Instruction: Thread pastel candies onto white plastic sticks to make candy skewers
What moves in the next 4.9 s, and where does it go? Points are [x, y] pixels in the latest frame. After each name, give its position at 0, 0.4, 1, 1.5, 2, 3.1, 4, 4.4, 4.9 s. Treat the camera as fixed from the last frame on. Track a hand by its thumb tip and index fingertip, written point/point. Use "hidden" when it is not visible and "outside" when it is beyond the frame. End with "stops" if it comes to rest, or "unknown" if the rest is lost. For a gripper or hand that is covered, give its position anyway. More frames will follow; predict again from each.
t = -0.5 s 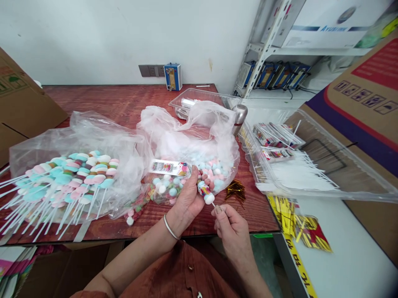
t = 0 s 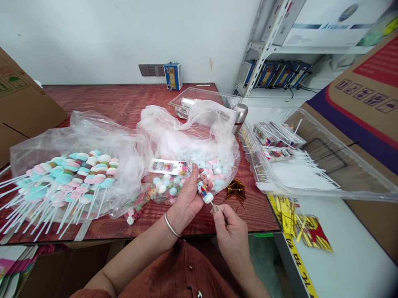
candy skewer in printed clear wrapper: [205, 194] [205, 190] [206, 189] [206, 190] [208, 190] [208, 189] [213, 189] [214, 186] [213, 189]
left hand: [197, 163]/[202, 170] [202, 166]/[205, 171] [197, 162]/[204, 167] [200, 162]/[203, 171] [200, 164]/[208, 173] [199, 164]/[206, 172] [211, 170]/[215, 173] [211, 171]/[218, 174] [208, 168]/[214, 174]
right hand: [215, 208]/[213, 219] [214, 204]/[209, 209] [215, 210]/[209, 212] [216, 213]/[211, 205] [218, 205]/[211, 215] [216, 208]/[213, 212] [222, 207]/[217, 202] [224, 202]/[216, 210] [220, 209]/[217, 216]

